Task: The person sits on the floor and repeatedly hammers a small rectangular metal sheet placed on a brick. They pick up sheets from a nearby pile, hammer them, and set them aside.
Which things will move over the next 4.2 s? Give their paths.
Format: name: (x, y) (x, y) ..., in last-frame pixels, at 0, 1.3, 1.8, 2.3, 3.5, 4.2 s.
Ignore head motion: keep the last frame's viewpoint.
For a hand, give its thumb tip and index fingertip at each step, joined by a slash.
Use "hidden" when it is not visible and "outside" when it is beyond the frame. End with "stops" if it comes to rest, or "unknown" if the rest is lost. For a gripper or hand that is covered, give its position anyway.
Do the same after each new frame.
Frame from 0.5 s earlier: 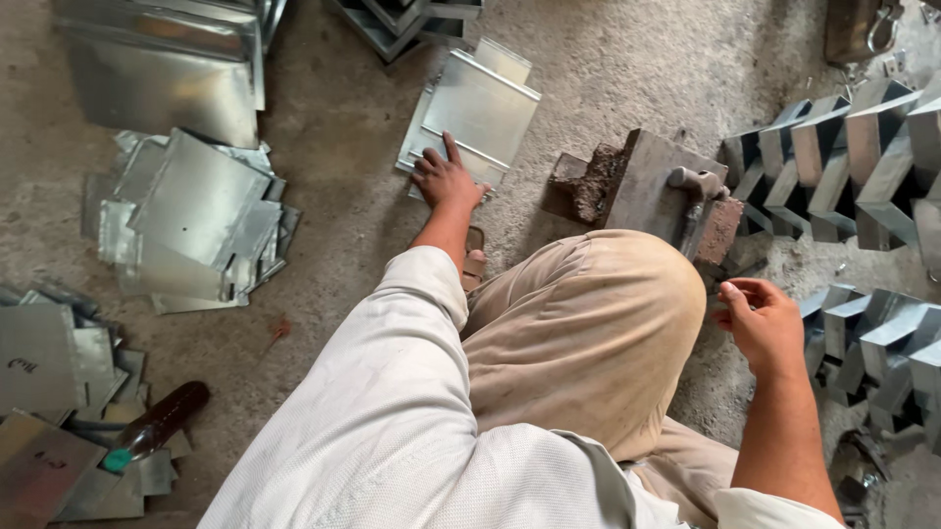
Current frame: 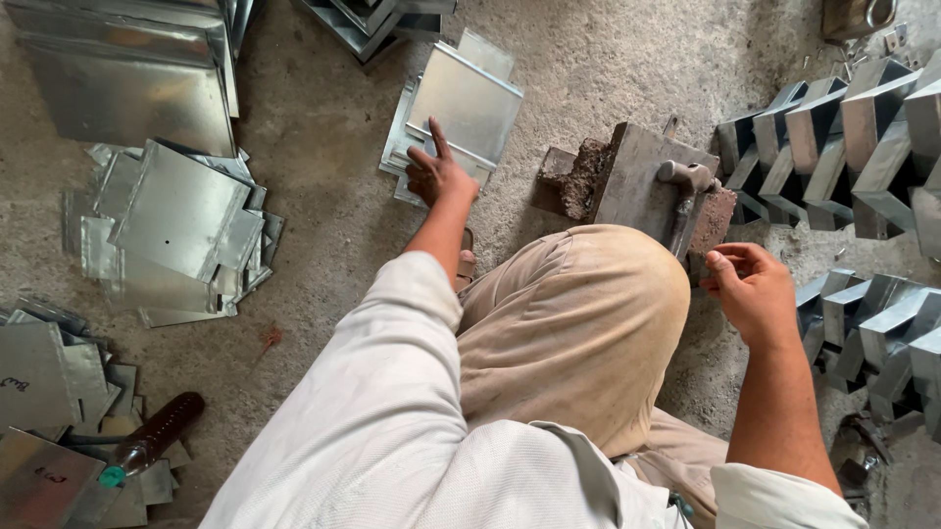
flat metal sheet with folded edges and tabs: (466, 107) (690, 26) (578, 124) (540, 167) (571, 169) (552, 162)
metal-handled hammer: (687, 212) (687, 212) (687, 212) (687, 212) (665, 235) (898, 395)
left hand: (466, 186)/(422, 115) outside (527, 48)/(506, 90) (513, 128)/(470, 95) (543, 181)/(508, 103) (527, 185)/(478, 122)
right hand: (714, 256)/(713, 251) (720, 278)/(713, 265) (772, 285)/(777, 254) (655, 258)/(665, 249) (673, 198)/(652, 207) (801, 375)/(780, 339)

